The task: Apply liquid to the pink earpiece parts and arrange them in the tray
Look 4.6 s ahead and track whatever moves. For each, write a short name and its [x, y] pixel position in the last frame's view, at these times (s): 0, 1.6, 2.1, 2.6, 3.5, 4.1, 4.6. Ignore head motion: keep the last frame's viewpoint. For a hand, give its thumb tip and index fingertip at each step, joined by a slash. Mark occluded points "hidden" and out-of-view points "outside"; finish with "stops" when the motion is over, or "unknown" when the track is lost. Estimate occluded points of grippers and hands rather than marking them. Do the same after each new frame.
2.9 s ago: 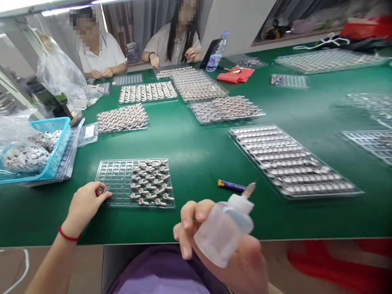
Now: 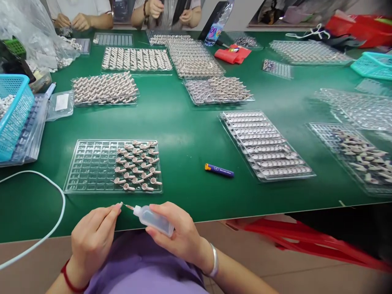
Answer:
small translucent squeeze bottle: [154, 220] hidden [145, 246] [144, 249] [142, 253] [141, 251] [157, 243]
small pink earpiece part: [121, 205] hidden [132, 232] [132, 231] [132, 230] [133, 230] [136, 240]

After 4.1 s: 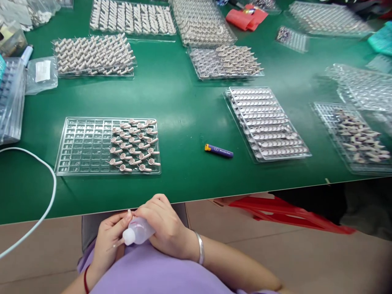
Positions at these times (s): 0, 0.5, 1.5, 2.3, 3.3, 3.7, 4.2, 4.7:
small translucent squeeze bottle: [138, 232] [155, 224] [191, 170] [189, 168] [184, 166] [184, 170] [181, 168] [181, 168]
small pink earpiece part: [129, 213] [133, 222] [134, 224] [134, 212] hidden hidden hidden [75, 135]
left hand: [133, 215]/[135, 217] [134, 219]/[135, 220] [130, 228]/[136, 223] [132, 214]/[136, 210] [108, 118]/[110, 118] [64, 111]/[65, 111] [27, 145]/[19, 142] [84, 130]/[87, 130]
right hand: [145, 217]/[134, 220] [147, 219]/[149, 212] [182, 177]/[195, 157] [181, 175]/[193, 156] [180, 173]/[191, 155] [180, 180]/[191, 159] unknown

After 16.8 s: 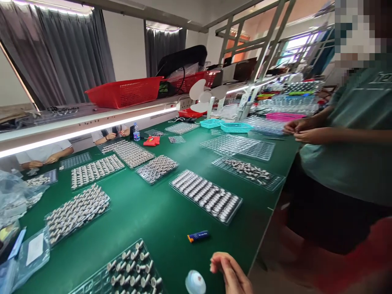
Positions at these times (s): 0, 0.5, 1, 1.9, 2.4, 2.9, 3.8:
clear plastic tray half filled with earpieces: [109, 280] [109, 280] [109, 280] outside [134, 233] [119, 232] [121, 244]

